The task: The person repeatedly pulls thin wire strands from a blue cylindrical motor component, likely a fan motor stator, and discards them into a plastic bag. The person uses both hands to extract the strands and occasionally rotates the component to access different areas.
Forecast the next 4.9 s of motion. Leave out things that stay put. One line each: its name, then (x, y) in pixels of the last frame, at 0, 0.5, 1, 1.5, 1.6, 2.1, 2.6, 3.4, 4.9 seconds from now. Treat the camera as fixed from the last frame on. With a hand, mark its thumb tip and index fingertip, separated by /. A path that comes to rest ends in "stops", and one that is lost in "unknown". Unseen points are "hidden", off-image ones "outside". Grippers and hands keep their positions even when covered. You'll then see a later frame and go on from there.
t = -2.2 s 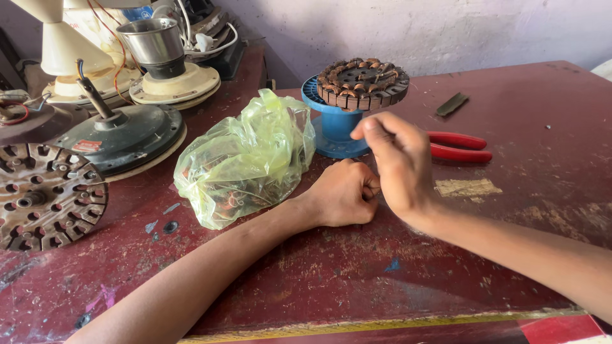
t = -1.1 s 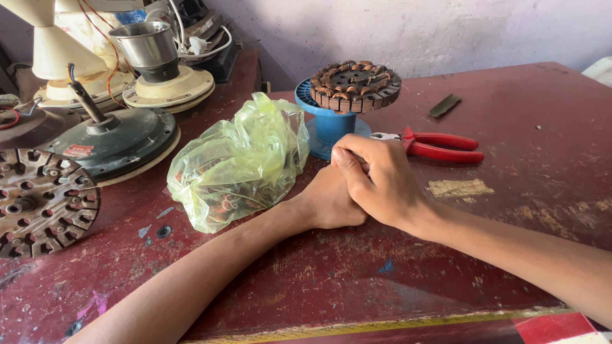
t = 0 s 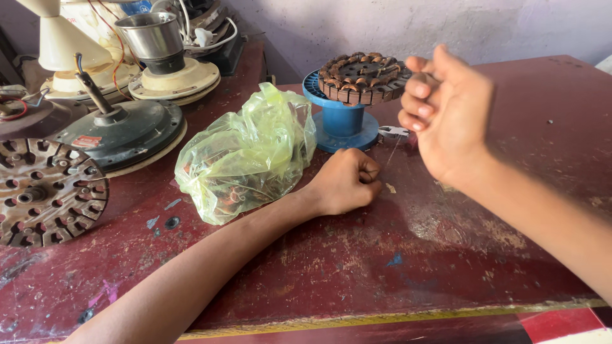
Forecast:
thin copper wire strand: (391, 156) (412, 174) (426, 150) (421, 161) (426, 160) (432, 158) (438, 156) (372, 156) (407, 141)
left hand: (372, 186)/(349, 181) (404, 204)/(412, 187) (416, 138)/(422, 134) (412, 131)/(412, 153) (419, 132)/(418, 156) (464, 130)/(454, 151) (426, 153)/(434, 166) (359, 135)/(366, 154) (404, 125)/(408, 146)
right hand: (442, 47)/(414, 64) (391, 161)/(380, 170) (458, 146)/(447, 153) (435, 178)/(432, 176) (437, 178)/(438, 177) (458, 190)/(470, 191) (455, 156)/(453, 166) (386, 150)/(387, 143) (415, 150)/(416, 149)

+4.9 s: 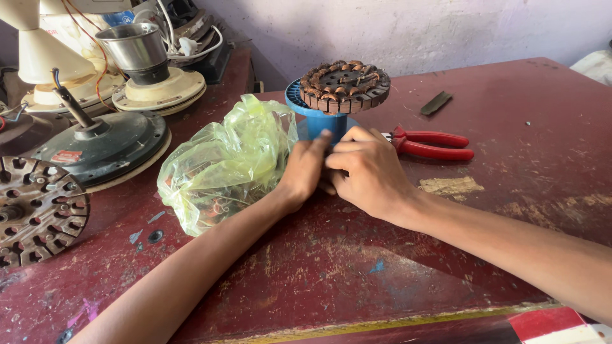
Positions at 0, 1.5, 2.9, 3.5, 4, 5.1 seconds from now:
thin copper wire strand: (326, 159) (361, 163) (506, 221) (569, 227) outside outside
left hand: (324, 134)/(334, 164) (346, 142)/(350, 167) (525, 165)/(512, 204) outside/(603, 213) outside outside
right hand: (332, 174)/(334, 173) (376, 162)/(379, 164) (505, 234)/(495, 220) (556, 245)/(541, 226) outside/(610, 172) outside

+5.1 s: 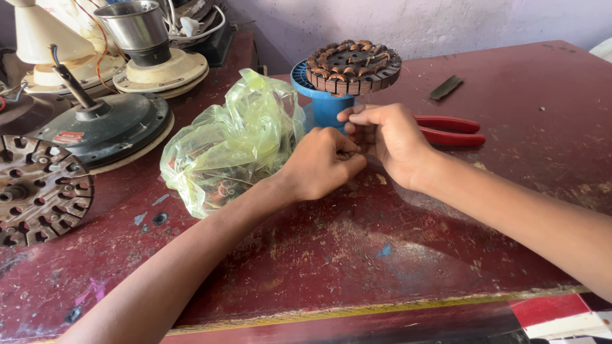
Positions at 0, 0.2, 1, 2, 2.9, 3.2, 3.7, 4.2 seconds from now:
thin copper wire strand: (360, 143) (361, 145) (384, 141) (336, 156) (316, 171) (317, 173) (318, 176) (319, 179)
left hand: (358, 162)/(340, 168) (362, 169)/(348, 170) (389, 169)/(372, 171) (334, 172)/(324, 176) (323, 195)/(314, 193) (321, 195)/(315, 188) (313, 200)/(306, 196) (308, 212)/(304, 202)
right hand: (356, 116)/(346, 120) (370, 103)/(358, 106) (388, 81)/(379, 86) (341, 112)/(336, 113) (303, 135)/(293, 137) (286, 150)/(286, 130) (296, 151)/(297, 158) (310, 137)/(322, 146)

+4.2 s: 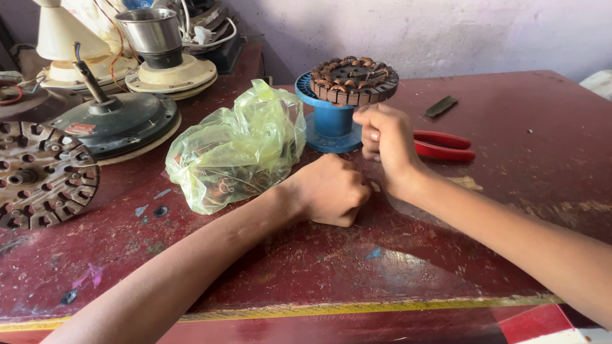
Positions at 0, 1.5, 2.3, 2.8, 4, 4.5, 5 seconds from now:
thin copper wire strand: (366, 167) (364, 169) (368, 153) (355, 157) (363, 154) (358, 162) (355, 166)
right hand: (360, 117)/(374, 127) (351, 121)/(339, 128) (369, 95)/(357, 98) (347, 118)/(342, 114) (356, 103)/(343, 100) (352, 130)/(343, 132) (351, 140)/(344, 149)

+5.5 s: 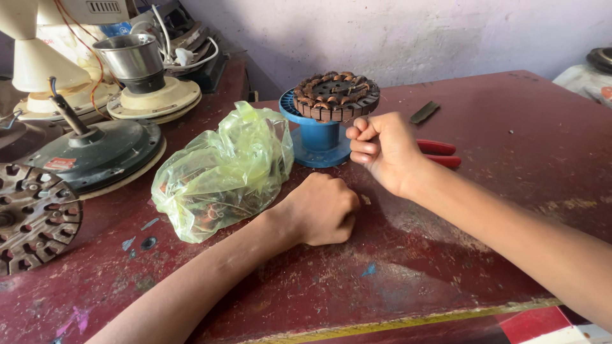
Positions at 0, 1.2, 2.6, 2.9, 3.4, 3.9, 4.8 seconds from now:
thin copper wire strand: (356, 174) (362, 155) hidden hidden (325, 154) (328, 158) (335, 141)
left hand: (346, 219)/(334, 214) (351, 219)/(337, 214) (373, 224)/(351, 220) (370, 195)/(355, 196) (314, 146)/(329, 156) (317, 138)/(328, 146) (328, 135)/(333, 163)
right hand: (364, 133)/(366, 129) (385, 80)/(364, 89) (335, 146)/(324, 148) (341, 137)/(333, 146) (337, 158)/(336, 154) (333, 168)/(332, 153) (344, 136)/(339, 128)

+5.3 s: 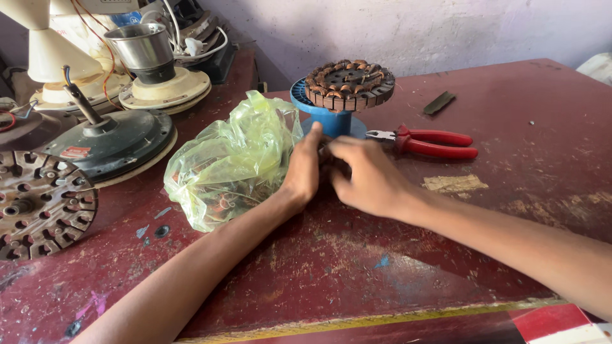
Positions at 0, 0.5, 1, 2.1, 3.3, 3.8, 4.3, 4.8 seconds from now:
thin copper wire strand: (324, 151) (318, 152) (326, 147) (335, 143) (320, 186) (348, 161) (332, 149) (336, 149)
left hand: (313, 124)/(332, 147) (310, 122)/(319, 144) (317, 122)/(325, 147) (322, 120)/(332, 165) (336, 127)/(334, 172) (343, 150)/(331, 161) (324, 148)/(318, 160) (305, 159)/(294, 168)
right hand: (335, 168)/(328, 159) (324, 172)/(322, 167) (339, 150)/(331, 140) (333, 180)/(336, 187) (329, 190)/(338, 190) (351, 164)/(354, 143) (347, 154)/(369, 171) (364, 129)/(378, 140)

